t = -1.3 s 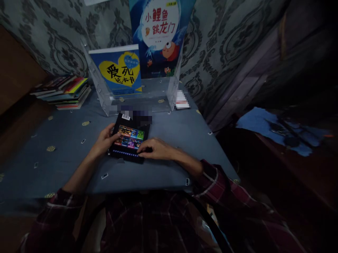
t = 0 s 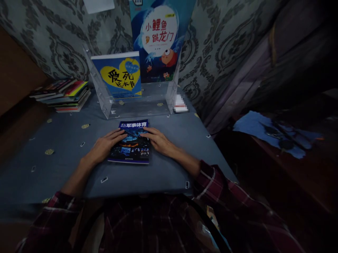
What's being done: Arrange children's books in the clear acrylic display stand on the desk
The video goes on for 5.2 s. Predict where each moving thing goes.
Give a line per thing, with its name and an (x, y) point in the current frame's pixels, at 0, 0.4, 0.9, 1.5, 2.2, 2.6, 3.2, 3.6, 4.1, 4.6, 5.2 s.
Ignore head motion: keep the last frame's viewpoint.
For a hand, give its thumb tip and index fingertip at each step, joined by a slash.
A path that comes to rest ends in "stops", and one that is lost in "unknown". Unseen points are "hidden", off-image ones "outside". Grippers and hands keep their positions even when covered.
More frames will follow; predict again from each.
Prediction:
dark blue paperback book: (132, 143) (132, 143) (132, 142) (125, 144) (120, 142) (120, 143) (122, 144) (132, 138) (132, 136) stops
left hand: (115, 142)/(128, 135) (120, 140)/(126, 135) (124, 134)/(127, 127) (136, 135)/(130, 130) (140, 136)/(136, 137) (142, 138)/(136, 136) (126, 135)/(126, 132) (127, 132)/(128, 130) (130, 132)/(129, 131) (142, 154)/(144, 146) (140, 150)/(145, 147)
right hand: (151, 139)/(139, 135) (146, 137)/(140, 133) (146, 130)/(142, 124) (147, 128)/(142, 126) (149, 125)/(143, 124) (148, 128)/(142, 126) (145, 133)/(138, 129) (144, 127)/(139, 124) (145, 126)/(139, 122) (144, 133)/(138, 130) (142, 141)/(137, 131)

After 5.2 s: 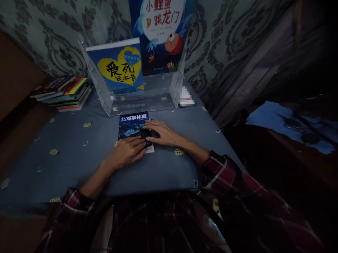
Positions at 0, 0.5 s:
left hand: (144, 149)/(149, 144) (144, 156)/(149, 149)
right hand: (146, 138)/(140, 128) (149, 152)/(140, 126)

